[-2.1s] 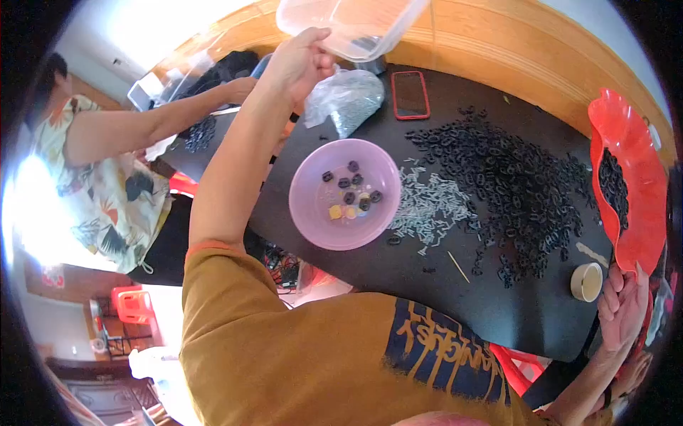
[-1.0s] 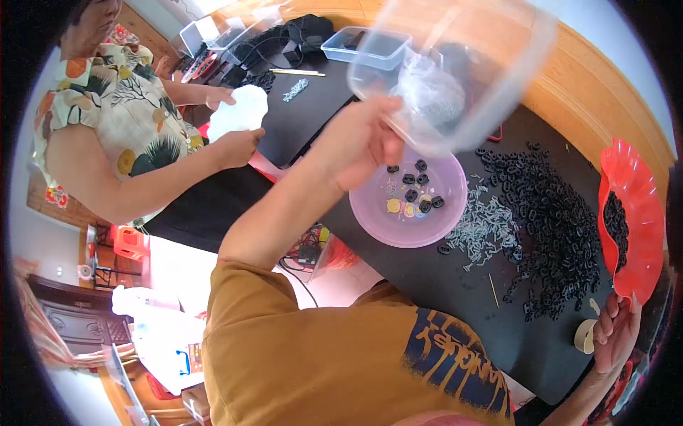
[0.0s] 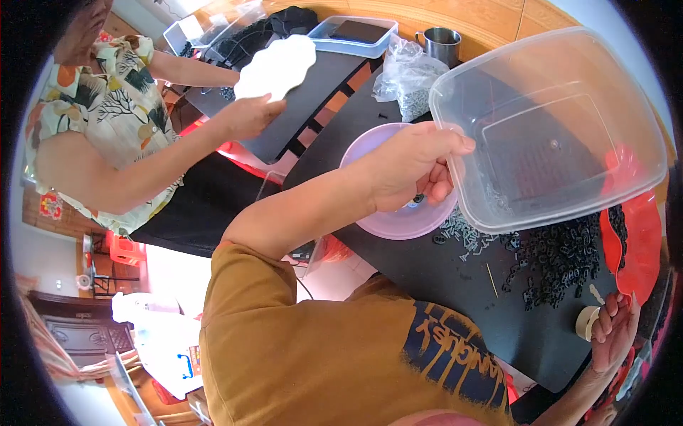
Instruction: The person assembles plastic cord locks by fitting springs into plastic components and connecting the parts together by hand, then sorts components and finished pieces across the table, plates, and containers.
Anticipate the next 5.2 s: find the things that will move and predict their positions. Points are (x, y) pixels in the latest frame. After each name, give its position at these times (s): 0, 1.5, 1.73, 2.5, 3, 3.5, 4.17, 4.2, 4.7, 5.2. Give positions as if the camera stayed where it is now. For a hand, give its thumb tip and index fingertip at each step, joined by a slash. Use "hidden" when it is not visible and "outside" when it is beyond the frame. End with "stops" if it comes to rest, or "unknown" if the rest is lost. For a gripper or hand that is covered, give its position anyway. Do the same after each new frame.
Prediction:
clear plastic container: (546, 130) (316, 18) stops
red scalloped bowl of black parts: (630, 228) (588, 203) (582, 176) (528, 102) (506, 85) (498, 90) (507, 134) stops
black cord lock plunger: hidden hidden hidden (565, 274) (565, 272) (563, 274) (553, 296) (551, 297) (532, 296) (524, 260)
black oval cord lock shell: hidden hidden hidden (558, 290) (557, 293) (556, 298) (547, 319) (545, 320) (538, 314) (531, 309)
left hand: (467, 142)/(463, 158) (545, 148)/(540, 158) (532, 142)/(527, 156) (490, 96)/(491, 107) (467, 81)/(470, 91) (457, 82)/(462, 94) (463, 101)/(465, 106) (473, 115)/(477, 117) (528, 307)/(537, 296) (522, 259)/(530, 250)
right hand: (632, 298)/(621, 297) (607, 272)/(587, 280) (595, 235)/(579, 246) (569, 277)/(565, 265) (572, 277)/(565, 267) (569, 278)/(561, 268) (560, 297)/(548, 274) (558, 298)/(547, 275) (541, 297)/(538, 275) (571, 301)/(546, 276)

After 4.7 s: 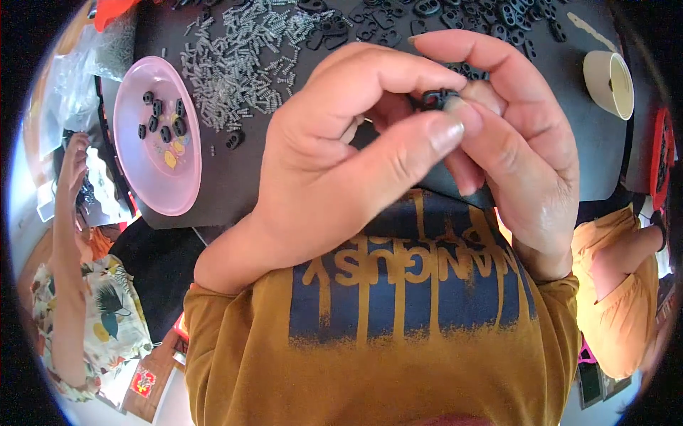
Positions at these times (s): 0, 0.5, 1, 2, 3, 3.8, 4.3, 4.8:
black cord lock plunger: (438, 101) (332, 47) (312, 86) hidden hidden (308, 120) (357, 183) (399, 240)
black oval cord lock shell: (490, 136) (469, 123) (529, 102) hidden hidden hidden hidden hidden
left hand: (444, 136)/(457, 88) (312, 54)/(338, 16) (315, 98)/(319, 57) (384, 160)/(386, 135) (357, 143)/(369, 109) (309, 140)/(318, 95) (394, 272)/(424, 259) (377, 248)/(401, 233)
right hand: (455, 95)/(428, 41) (565, 61)/(450, 29) (533, 102)/(523, 41) (484, 100)/(477, 73) (445, 71)/(440, 31) (430, 66)/(421, 41) (434, 68)/(421, 47) (361, 50)/(361, 39)

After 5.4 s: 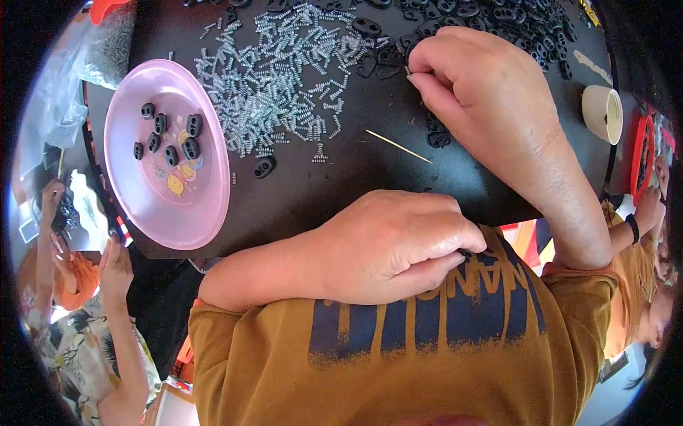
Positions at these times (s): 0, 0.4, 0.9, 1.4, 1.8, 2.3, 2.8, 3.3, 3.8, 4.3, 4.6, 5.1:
black cord lock plunger: (466, 253) (463, 251) (462, 249) (425, 174) (405, 138) (449, 142) (482, 147) (486, 154) (478, 154) (477, 153) (494, 154) (515, 156)
small metal spring: (408, 71) (406, 71) (404, 71) (405, 84) (442, 123) (463, 131) (481, 138) (469, 142) (466, 143) (457, 140) hidden hidden
left hand: (449, 259)/(475, 246) (447, 258)/(473, 245) (446, 254)/(471, 240) (410, 197)/(432, 158) (399, 156)/(415, 114) (463, 164)/(468, 149) (482, 162)/(492, 120) (475, 166)/(478, 127) (469, 161)/(476, 124) (465, 162)/(477, 129) (454, 160)/(473, 148) (503, 171)/(509, 161)
right hand: (432, 75)/(437, 68) (428, 73)/(432, 66) (424, 75)/(429, 66) (427, 91)/(430, 81) (451, 116)/(442, 121) (499, 163)/(477, 150) (527, 168)/(518, 155) (502, 162)/(495, 157) (497, 167)/(489, 161) (487, 162)/(484, 156) (484, 160)/(485, 157) (522, 164)/(519, 161)

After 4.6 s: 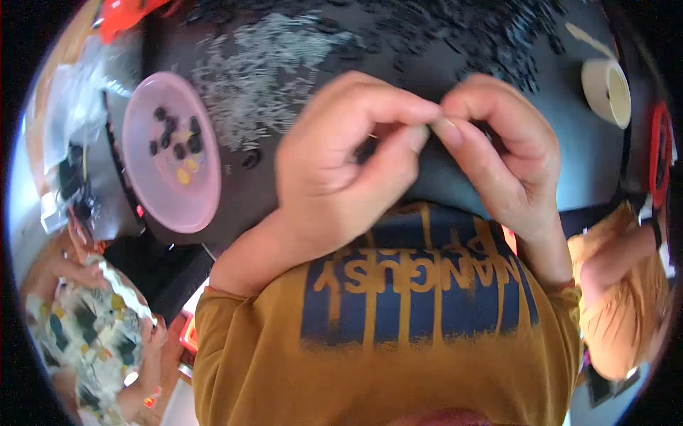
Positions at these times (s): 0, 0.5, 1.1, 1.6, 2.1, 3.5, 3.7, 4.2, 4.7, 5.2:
clear plastic bag of springs: (107, 75) (107, 75) (107, 75) (140, 52) (116, 74) stops
black cord lock plunger: (451, 118) (487, 126) (485, 123) (507, 121) (501, 125) (458, 139) (459, 139) (473, 153) (478, 155) (481, 156)
small metal spring: hidden hidden hidden hidden hidden (467, 140) (468, 140) (485, 155) stops
black oval cord lock shell: hidden hidden hidden hidden hidden (526, 119) (526, 123) (503, 133) (500, 151) (499, 154)
left hand: (412, 130)/(422, 112) (473, 142)/(475, 128) (480, 141)/(482, 113) (161, 54)/(159, 54) (218, 66)/(201, 39) (453, 147)/(451, 128) (454, 147)/(452, 128) (471, 163)/(468, 134) (472, 163)/(471, 142) (475, 166)/(474, 142)
right hand: (444, 128)/(445, 125) (501, 137)/(497, 134) (501, 115)/(496, 121) (522, 106)/(510, 117) (515, 109)/(501, 119) (529, 132)/(536, 119) (527, 131)/(535, 120) (526, 125)/(501, 111) (524, 149)/(503, 129) (515, 162)/(503, 138)

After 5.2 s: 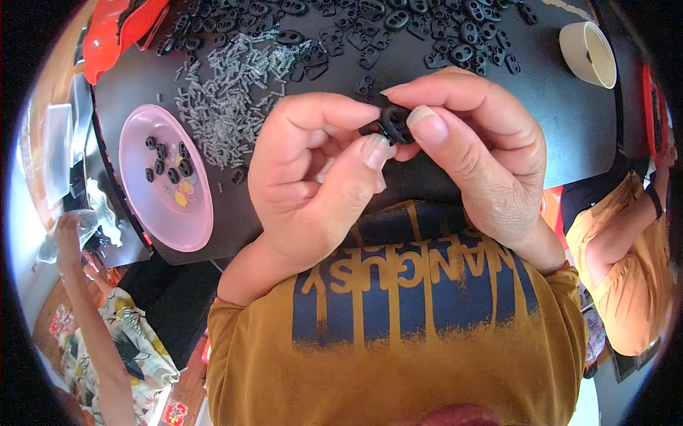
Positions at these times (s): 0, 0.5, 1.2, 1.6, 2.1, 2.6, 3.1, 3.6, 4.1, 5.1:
black cord lock plunger: (379, 131) (383, 127) (391, 125) (391, 128) (391, 141) (388, 133) (394, 136) (395, 138) (394, 138) (398, 148)
small metal spring: (393, 127) (394, 118) (397, 106) (394, 115) (391, 127) (392, 116) (401, 122) (395, 120) (390, 120) (395, 130)
black oval cord lock shell: (397, 122) (399, 112) (398, 106) (396, 111) (392, 121) (392, 117) (399, 122) (395, 121) (389, 121) (395, 130)
left hand: (371, 147)/(363, 115) (374, 147)/(370, 89) (382, 142)/(372, 72) (379, 144)/(377, 73) (383, 151)/(382, 84) (382, 146)/(370, 79) (383, 155)/(379, 86) (383, 157)/(374, 79) (380, 159)/(376, 79) (382, 164)/(377, 87)
right hand: (426, 128)/(397, 96) (428, 126)/(394, 89) (420, 130)/(380, 72) (421, 123)/(386, 87) (422, 134)/(381, 108) (406, 158)/(382, 96) (407, 150)/(382, 88) (406, 171)/(379, 84) (401, 174)/(374, 83) (402, 182)/(389, 105)

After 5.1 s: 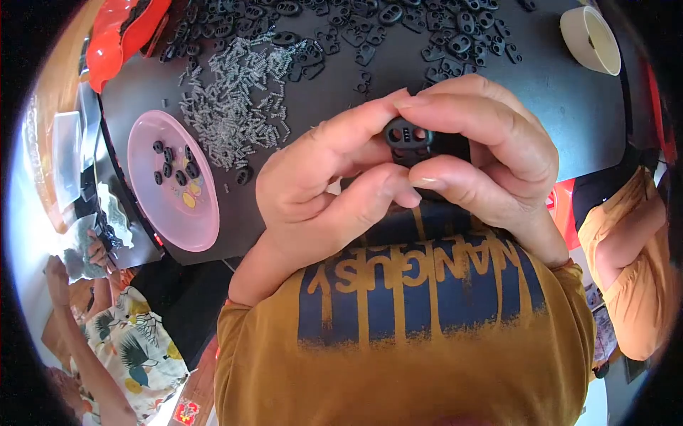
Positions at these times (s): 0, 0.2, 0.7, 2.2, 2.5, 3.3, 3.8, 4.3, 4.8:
pink plastic bowl: (174, 180) (174, 180) (174, 180) (174, 180) (174, 180) (564, 101) hidden hidden hidden
black cord lock plunger: (411, 153) (410, 151) (411, 156) (370, 139) (191, 182) hidden hidden hidden hidden
black oval cord lock shell: (408, 134) (408, 131) (410, 142) (366, 131) (188, 180) hidden hidden hidden hidden
left hand: (394, 170)/(387, 89) (390, 161)/(389, 91) (402, 172)/(395, 109) (356, 156)/(355, 117) (210, 194)/(178, 178) (377, 220)/(415, 197) (585, 266)/(622, 279) (545, 47)/(571, 17) outside
right hand: (415, 187)/(401, 110) (412, 182)/(399, 105) (414, 183)/(401, 116) (410, 155)/(388, 98) (418, 131)/(396, 85) (651, 162)/(528, 21) unknown

